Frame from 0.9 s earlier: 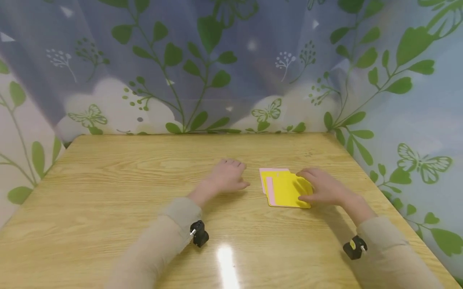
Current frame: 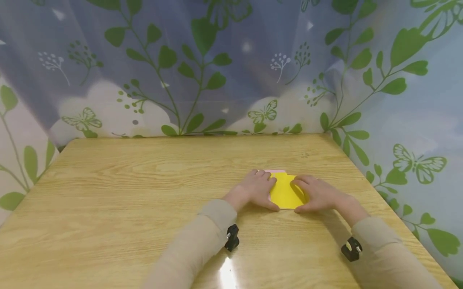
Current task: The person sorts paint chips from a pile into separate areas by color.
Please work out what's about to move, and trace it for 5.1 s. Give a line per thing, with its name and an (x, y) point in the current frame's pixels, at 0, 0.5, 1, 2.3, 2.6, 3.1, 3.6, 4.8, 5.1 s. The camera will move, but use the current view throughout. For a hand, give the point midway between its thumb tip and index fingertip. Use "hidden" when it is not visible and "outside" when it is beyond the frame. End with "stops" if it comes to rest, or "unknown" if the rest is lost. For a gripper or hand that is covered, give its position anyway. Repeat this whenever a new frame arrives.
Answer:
yellow square paint chip: (286, 192) (287, 191) (283, 189) (220, 175) (210, 175) (206, 178) stops
left hand: (275, 191) (278, 192) (274, 188) (211, 177) (203, 177) (200, 178) (202, 174) (257, 188) (266, 194)
right hand: (290, 193) (288, 193) (284, 190) (230, 175) (221, 175) (214, 177) (222, 172) (282, 188) (284, 193)

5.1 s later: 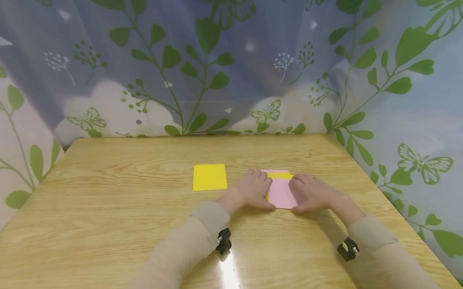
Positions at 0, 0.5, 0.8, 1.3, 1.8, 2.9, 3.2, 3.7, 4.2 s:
pink square paint chip: (283, 193) (286, 193) (285, 193) (279, 190) (261, 194) (204, 211) (200, 215) (202, 215) (197, 208)
left hand: (269, 194) (274, 194) (276, 190) (272, 188) (253, 194) (205, 211) (202, 215) (203, 216) (211, 204)
right hand: (288, 193) (289, 192) (287, 192) (282, 190) (268, 194) (223, 211) (220, 214) (220, 214) (231, 199)

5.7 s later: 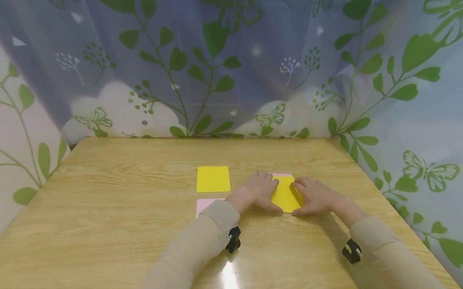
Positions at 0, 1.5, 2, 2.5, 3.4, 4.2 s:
yellow square paint chip: (287, 194) (283, 192) (266, 188) (239, 183) (215, 175) (213, 179)
left hand: (277, 194) (276, 192) (259, 188) (231, 184) (210, 176) (210, 179)
right hand: (289, 196) (281, 192) (268, 188) (249, 183) (223, 175) (221, 178)

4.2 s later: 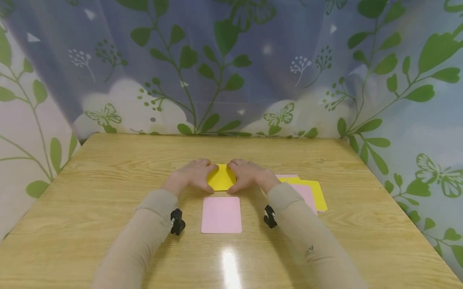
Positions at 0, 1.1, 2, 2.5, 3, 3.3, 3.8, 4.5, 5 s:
left hand: (217, 177) (231, 173) (274, 192) (286, 201) (288, 200) (289, 199) stops
right hand: (228, 176) (262, 170) (294, 190) (298, 196) (298, 197) (298, 197) (294, 197) stops

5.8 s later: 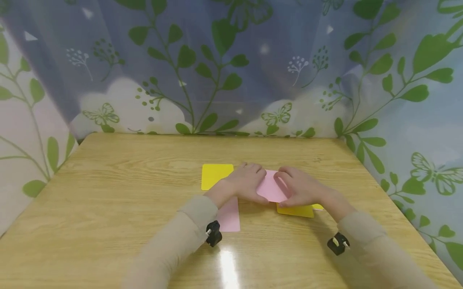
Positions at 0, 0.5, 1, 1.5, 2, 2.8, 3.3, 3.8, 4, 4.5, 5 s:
pink square paint chip: (272, 186) (241, 188) (223, 202) (220, 212) (220, 215) (215, 207) stops
yellow square paint chip: (295, 210) (295, 210) (295, 210) (295, 210) (295, 210) (295, 210) (295, 210) (290, 196) (293, 196) (293, 195) (291, 192)
left hand: (265, 186) (236, 189) (219, 203) (214, 211) (215, 213) (235, 195) (260, 191) (279, 197) stops
right hand: (274, 188) (247, 190) (231, 204) (228, 210) (228, 212) (257, 189) (284, 190) (294, 196) (296, 198) (296, 198) (292, 195)

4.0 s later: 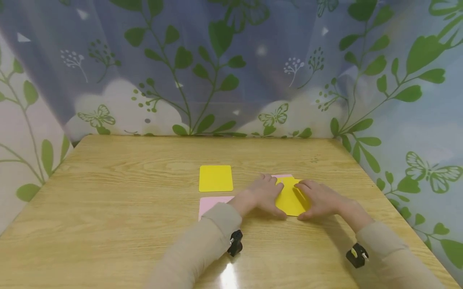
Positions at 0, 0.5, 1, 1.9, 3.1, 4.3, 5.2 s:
yellow square paint chip: (291, 197) (291, 196) (289, 194) (263, 181) (221, 175) (217, 178) (221, 180)
left hand: (281, 198) (282, 198) (280, 197) (255, 181) (215, 176) (213, 177) (226, 171)
right hand: (294, 198) (293, 198) (290, 195) (267, 183) (230, 176) (224, 177) (247, 172)

